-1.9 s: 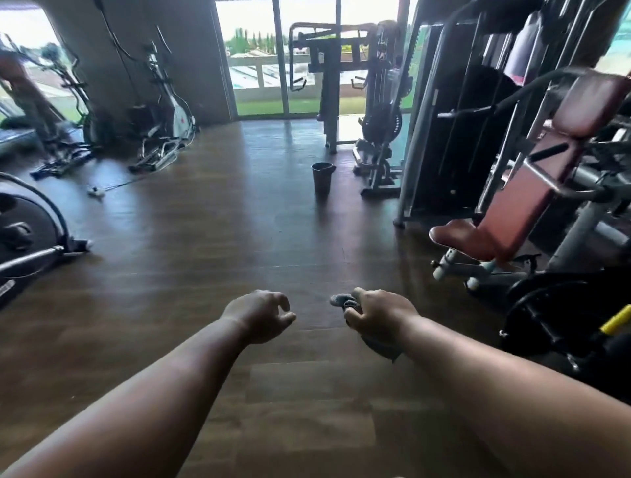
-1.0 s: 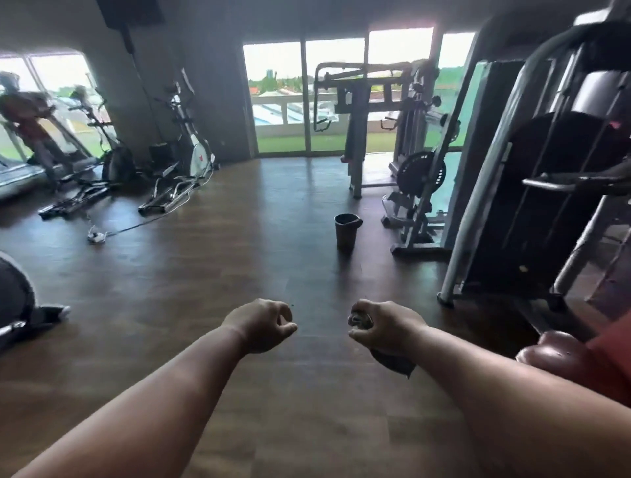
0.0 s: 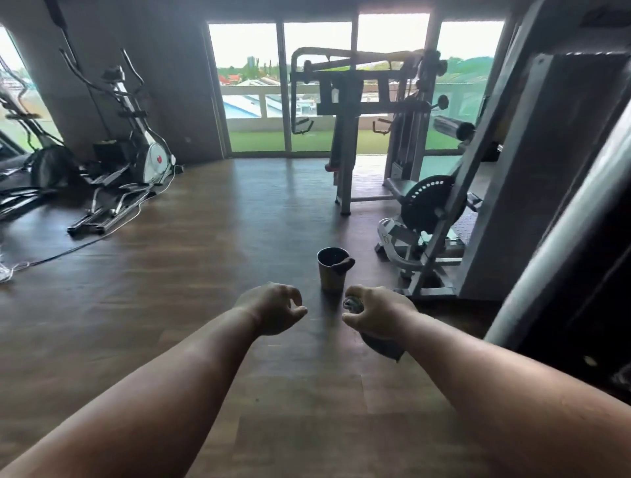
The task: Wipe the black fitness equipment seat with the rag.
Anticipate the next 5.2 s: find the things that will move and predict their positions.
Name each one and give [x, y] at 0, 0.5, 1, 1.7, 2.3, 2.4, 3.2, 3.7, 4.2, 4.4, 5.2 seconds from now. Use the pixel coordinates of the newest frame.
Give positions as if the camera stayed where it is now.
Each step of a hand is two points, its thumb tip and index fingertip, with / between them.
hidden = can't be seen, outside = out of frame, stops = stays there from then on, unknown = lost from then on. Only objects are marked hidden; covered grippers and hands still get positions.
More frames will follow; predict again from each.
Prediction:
gray rag: [380, 342] [315, 236] [311, 183] [303, 162] [344, 151] [352, 151] [391, 165] [415, 192] [420, 196] [410, 189] [424, 195]
left hand: [308, 308]/[302, 309] [272, 209]/[270, 211] [283, 167]/[281, 169] [284, 148]/[284, 150] [331, 140]/[332, 142] [340, 140]/[341, 142] [391, 161]/[393, 164] [403, 184]/[409, 184] stops
right hand: [341, 316]/[345, 299] [293, 218]/[299, 211] [296, 175]/[300, 172] [296, 153]/[301, 154] [340, 145]/[345, 146] [348, 144]/[353, 145] [391, 161]/[398, 164] [410, 191]/[419, 192] [415, 195]/[422, 198] [404, 188]/[410, 189] [419, 194]/[427, 196]

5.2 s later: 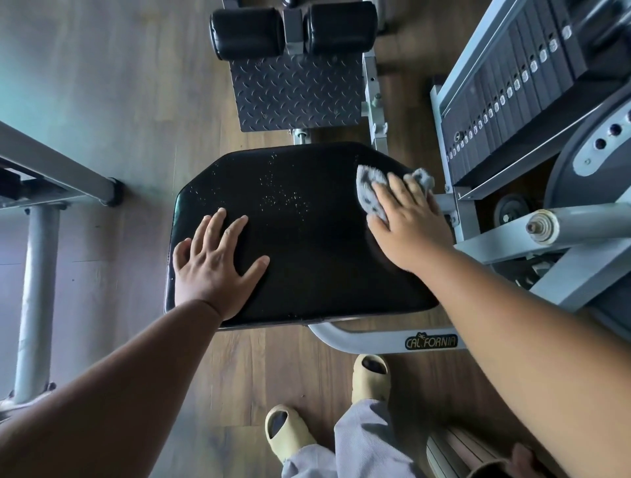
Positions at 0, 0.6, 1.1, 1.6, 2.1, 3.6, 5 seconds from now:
gray rag: [385, 191] [362, 170] [360, 158] [356, 147] [354, 163] [289, 154] [301, 225]
left hand: [262, 254]/[239, 218] [271, 224]/[238, 192] [270, 221]/[237, 189] [269, 220]/[235, 188] [269, 220]/[235, 188] [216, 223]/[184, 188] [221, 218]/[192, 181]
right hand: [377, 211]/[380, 182] [351, 189]/[353, 159] [349, 181]/[349, 152] [345, 166]/[348, 139] [342, 185]/[341, 155] [264, 166]/[273, 138] [291, 245]/[286, 206]

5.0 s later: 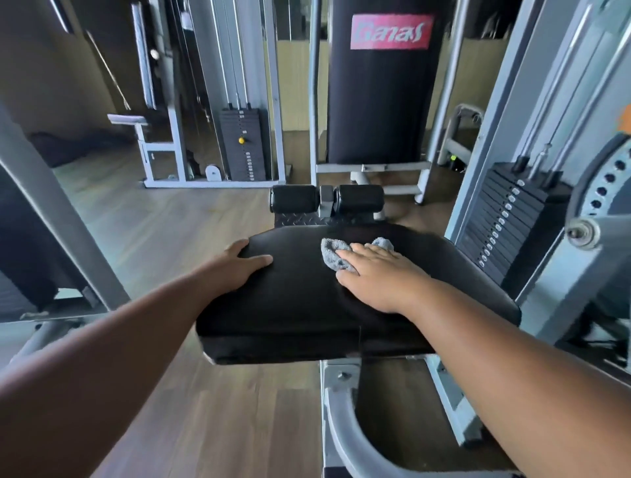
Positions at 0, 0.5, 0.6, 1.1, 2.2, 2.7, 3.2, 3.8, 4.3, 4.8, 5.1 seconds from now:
gray rag: [350, 253] [374, 282] [366, 292] [376, 305] [316, 315] [310, 331] [295, 320] [267, 317] [292, 290] [338, 249] [285, 259]
left hand: [272, 255]/[248, 240] [268, 256]/[254, 245] [274, 265]/[268, 255] [294, 313]/[282, 276] [262, 277]/[283, 281] [323, 362]/[303, 307] [322, 361]/[291, 296] [287, 321]/[269, 270] [310, 303]/[306, 260] [366, 246]/[350, 227] [311, 256]/[303, 232]
right hand: [341, 267]/[335, 242] [362, 305]/[356, 284] [366, 322]/[355, 296] [394, 342]/[388, 305] [260, 362]/[267, 306] [373, 290]/[370, 265] [392, 279]/[380, 270] [389, 282]/[382, 277] [385, 283]/[381, 275] [386, 283]/[380, 264] [390, 285]/[389, 277]

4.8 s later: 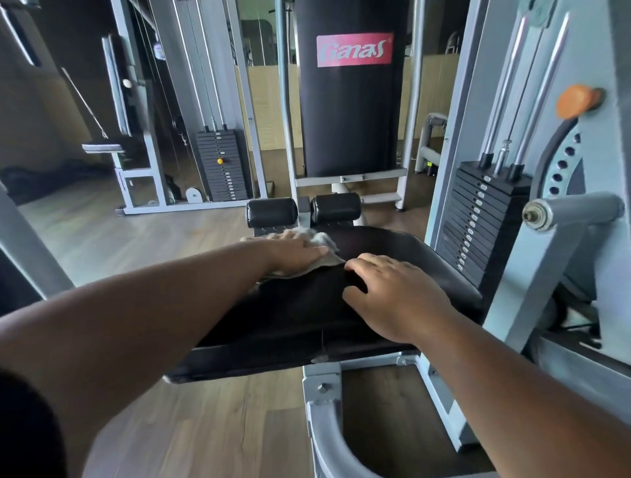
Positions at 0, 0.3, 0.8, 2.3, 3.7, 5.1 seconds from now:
gray rag: [306, 254] [251, 269] [317, 240] [350, 308] [395, 287] [265, 276]
left hand: [332, 249]/[318, 232] [277, 263]/[270, 241] [336, 240]/[325, 224] [390, 352]/[363, 281] [245, 282]/[227, 263] [213, 276]/[189, 258]
right hand: [348, 282]/[345, 265] [351, 284]/[354, 277] [351, 284]/[352, 269] [376, 244]/[363, 252] [360, 257]/[359, 246] [266, 277]/[245, 267]

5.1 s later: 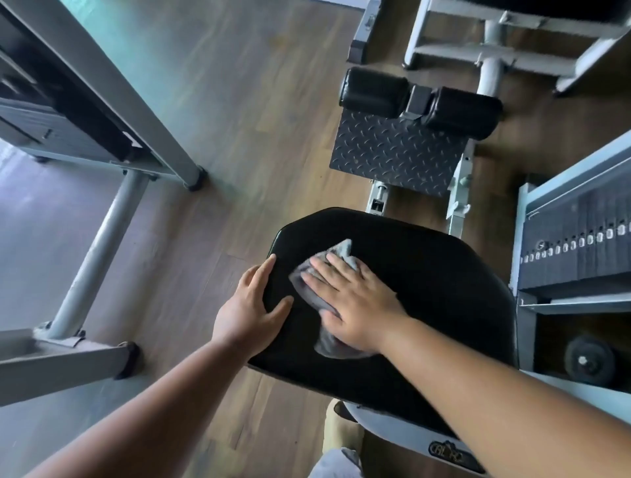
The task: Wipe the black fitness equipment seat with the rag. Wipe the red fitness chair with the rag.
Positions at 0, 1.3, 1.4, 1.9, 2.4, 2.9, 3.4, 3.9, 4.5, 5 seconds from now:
gray rag: [335, 296] [293, 314] [290, 329] [320, 367] outside hidden hidden hidden hidden hidden
left hand: [289, 296]/[270, 253] [236, 305]/[249, 310] [240, 305]/[248, 310] [203, 406]/[210, 394] unknown
right hand: [335, 305]/[320, 268] [273, 334]/[267, 290] [269, 357]/[252, 318] [319, 366]/[301, 341] unknown

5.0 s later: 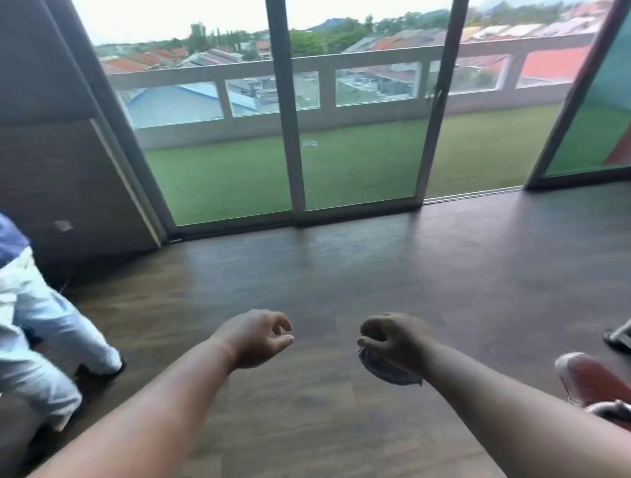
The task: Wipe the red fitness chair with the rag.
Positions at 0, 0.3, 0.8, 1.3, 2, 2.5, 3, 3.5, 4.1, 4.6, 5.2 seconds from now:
gray rag: [385, 365] [416, 308] [514, 275] [625, 306] [623, 355] [583, 417] [594, 436] [609, 461] [601, 420] [594, 414] [607, 449]
left hand: [296, 330]/[293, 326] [349, 257]/[349, 257] [469, 227]/[471, 227] [605, 256]/[609, 263] outside [593, 375]/[622, 387] [597, 385]/[625, 390] [601, 385]/[623, 389] [603, 382]/[626, 388] stops
right hand: [359, 335]/[365, 329] [402, 282]/[407, 283] [511, 254]/[514, 259] outside outside [614, 421]/[610, 423] [621, 436]/outside outside [616, 413]/outside [605, 411]/[629, 416] outside

